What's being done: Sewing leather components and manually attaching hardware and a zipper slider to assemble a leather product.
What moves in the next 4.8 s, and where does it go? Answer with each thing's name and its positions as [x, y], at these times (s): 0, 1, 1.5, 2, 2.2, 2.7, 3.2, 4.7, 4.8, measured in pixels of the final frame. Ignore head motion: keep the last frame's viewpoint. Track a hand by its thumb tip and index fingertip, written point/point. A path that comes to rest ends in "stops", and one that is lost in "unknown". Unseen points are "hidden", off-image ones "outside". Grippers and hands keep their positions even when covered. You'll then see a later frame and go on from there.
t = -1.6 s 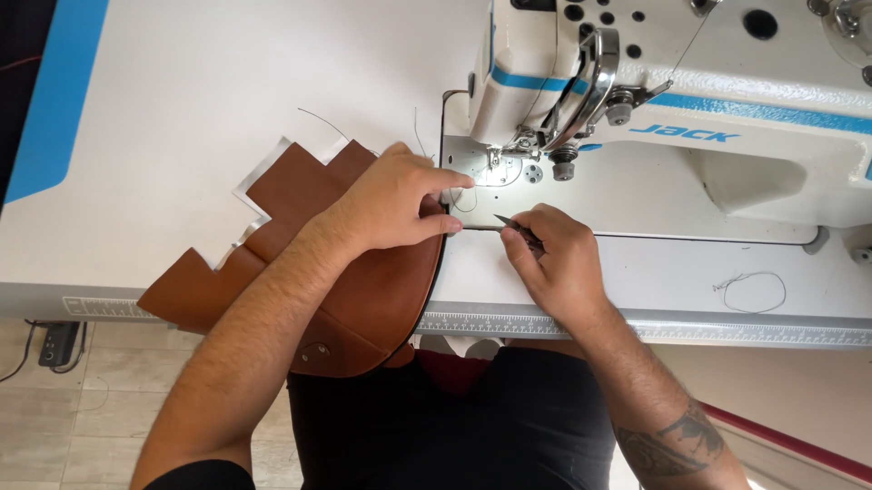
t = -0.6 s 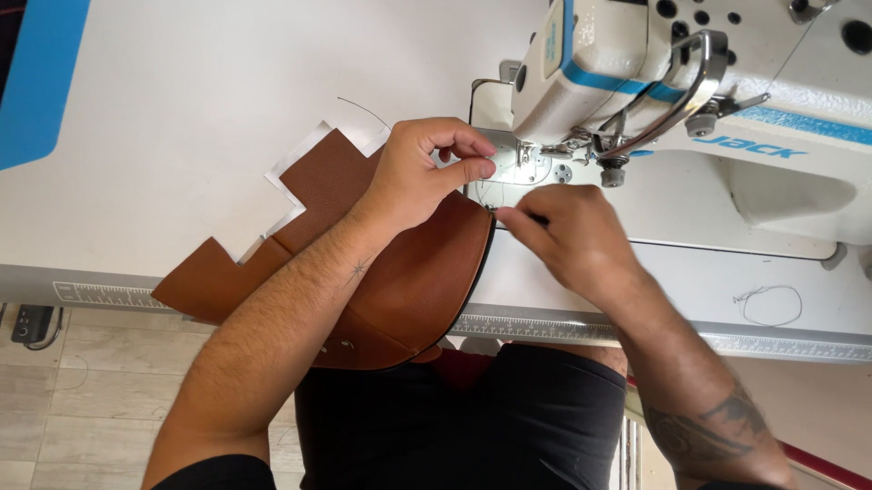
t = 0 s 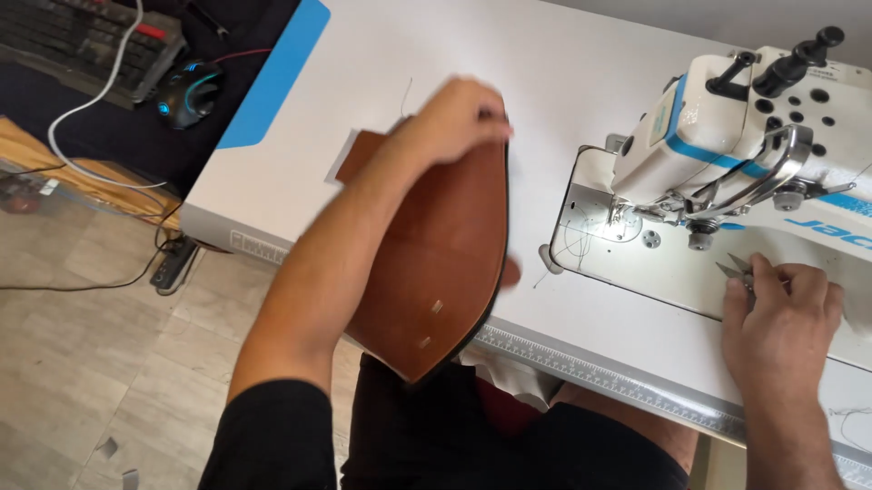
brown leather pouch panel with black lining and zipper: [436, 245] [433, 243] [412, 360] [422, 349] [427, 350] [427, 354] [474, 347] [470, 390] [473, 391]
metal thread snips: [752, 278] [755, 289] [767, 294] stops
left hand: [515, 136]/[499, 137] [462, 353]/[490, 331] [295, 267]/[324, 233] [333, 276]/[364, 247] [353, 279]/[385, 247] [367, 293]/[398, 266] [397, 277]/[410, 258] [486, 413]/[472, 345] [484, 405]/[474, 344]
right hand: [737, 286]/[759, 260] [722, 292]/[746, 274] [558, 344]/[556, 346] [553, 333]/[560, 338] [541, 320]/[552, 329] [532, 332]/[532, 319] [514, 321]/[514, 324] [466, 428]/[487, 360] [460, 430]/[486, 363]

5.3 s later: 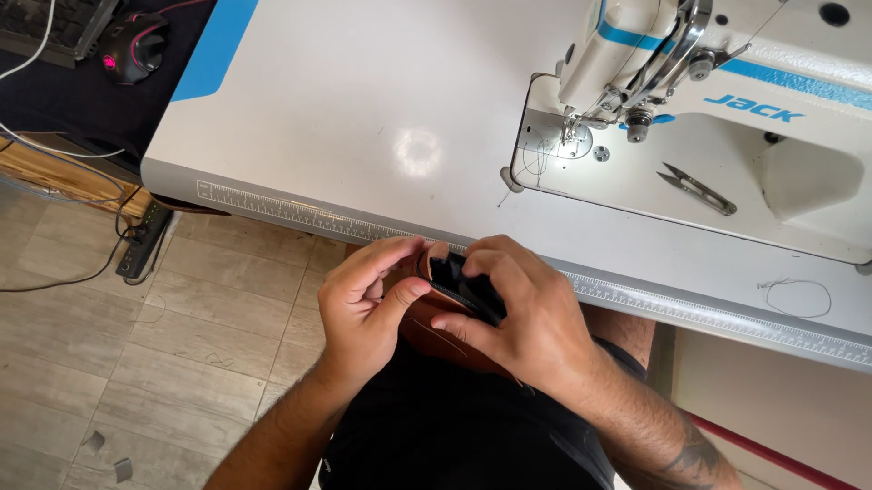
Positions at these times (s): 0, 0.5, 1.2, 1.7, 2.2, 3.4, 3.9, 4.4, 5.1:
brown leather pouch panel with black lining and zipper: [447, 310] [444, 294] [431, 282] [437, 271] [398, 154] [405, 165] [390, 149] [428, 174] [428, 174]
metal thread snips: [698, 189] [698, 189] [698, 189] [698, 189] [697, 184] [553, 179] [508, 177] [727, 179] [727, 179]
left hand: [428, 278]/[416, 241] [449, 287]/[435, 247] [392, 250]/[363, 221] [401, 174]/[371, 164] [408, 40]/[380, 16] [519, 130]/[524, 108] [519, 138]/[526, 133] [568, 370]/[570, 366] [517, 371]/[526, 372]
right hand: [433, 318]/[466, 266] [454, 293]/[472, 294] [493, 274]/[504, 276] [509, 224]/[520, 218] [664, 195]/[691, 170] [549, 186]/[544, 169] [515, 180]/[526, 189] [681, 219]/[688, 202] outside

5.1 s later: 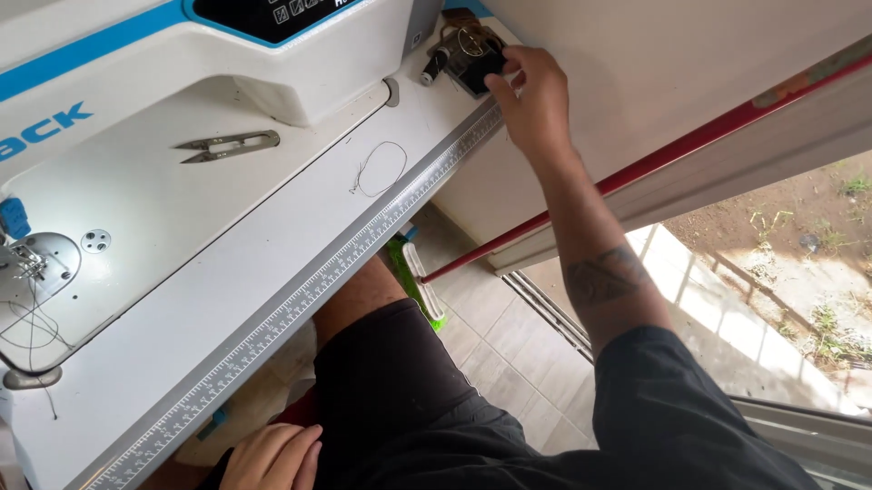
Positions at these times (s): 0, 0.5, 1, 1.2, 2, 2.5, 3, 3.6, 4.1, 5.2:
small black zipper slider: hidden hidden hidden hidden hidden hidden hidden [393, 206] [232, 353] [240, 344]
metal ring with brown leather strap: [469, 37] [472, 42] [546, 31] [540, 30] [466, 46] stops
left hand: [315, 445]/[325, 431] [327, 428]/[334, 418] [335, 427]/[342, 416] [342, 421]/[349, 412] [347, 410]/[353, 401] [351, 399]/[356, 390] [352, 406]/[356, 395] [331, 367]/[331, 351] [226, 364]/[218, 358] [212, 359]/[222, 351]
right hand: [486, 82]/[500, 62] [483, 30]/[499, 12] [521, 31]/[530, 19] [512, 33]/[514, 25] [446, 20]/[474, 3] [501, 68]/[484, 65] [509, 64]/[500, 62] [392, 209]/[394, 200] [259, 343]/[246, 338] [252, 341]/[255, 327]

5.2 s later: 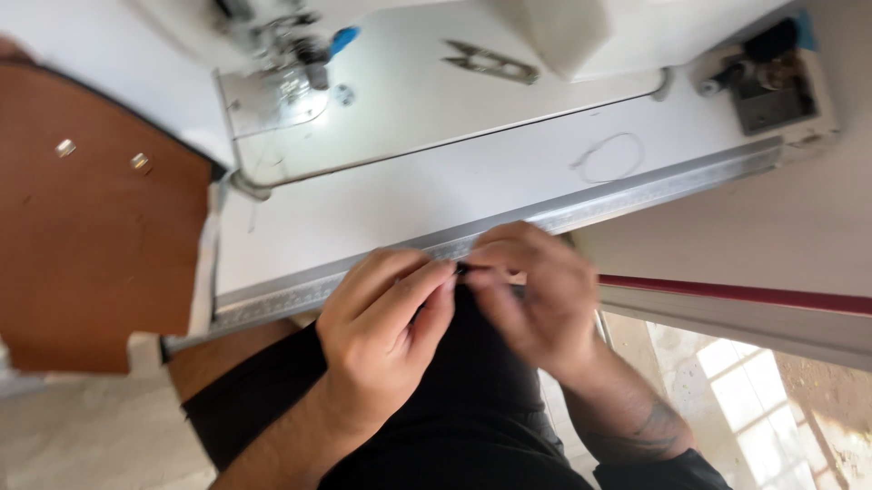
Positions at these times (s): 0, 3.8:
right hand: [472, 273]/[470, 259] [17, 467]/outside

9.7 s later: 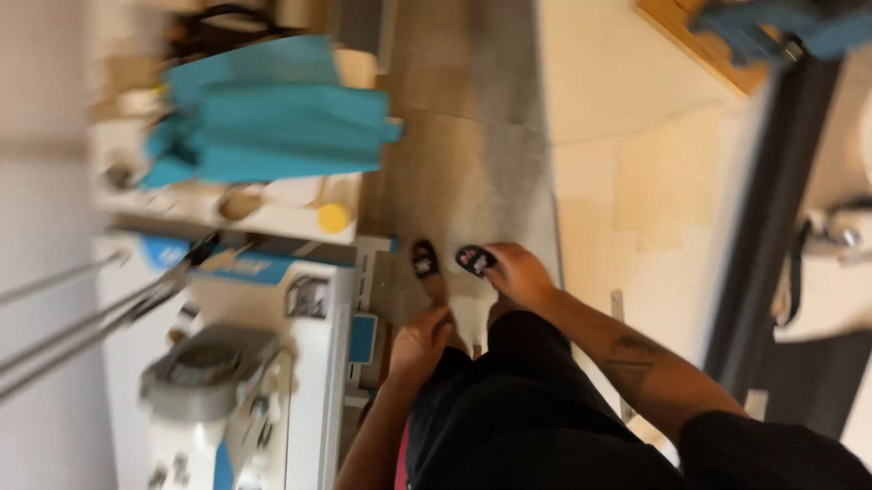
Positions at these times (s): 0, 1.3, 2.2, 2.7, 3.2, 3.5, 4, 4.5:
dark hardware organizer box with clear lid: [298, 184] [298, 184] [298, 173] [297, 172] [349, 192] [416, 211] [468, 254] [460, 247]
left hand: [450, 325]/[448, 308] [406, 299]/[391, 282] [411, 301]/[400, 290] [402, 303]/[399, 291] [405, 283]/[389, 271] [378, 257]/[376, 256] [338, 199]/[323, 222] [343, 166]/[317, 161]
right hand: [485, 269]/[483, 246] [334, 175]/[340, 171] [318, 176]/[337, 172] [320, 180]/[339, 175] [374, 200]/[378, 187] [439, 226]/[441, 214] [490, 280]/[494, 269] [480, 266]/[487, 256]

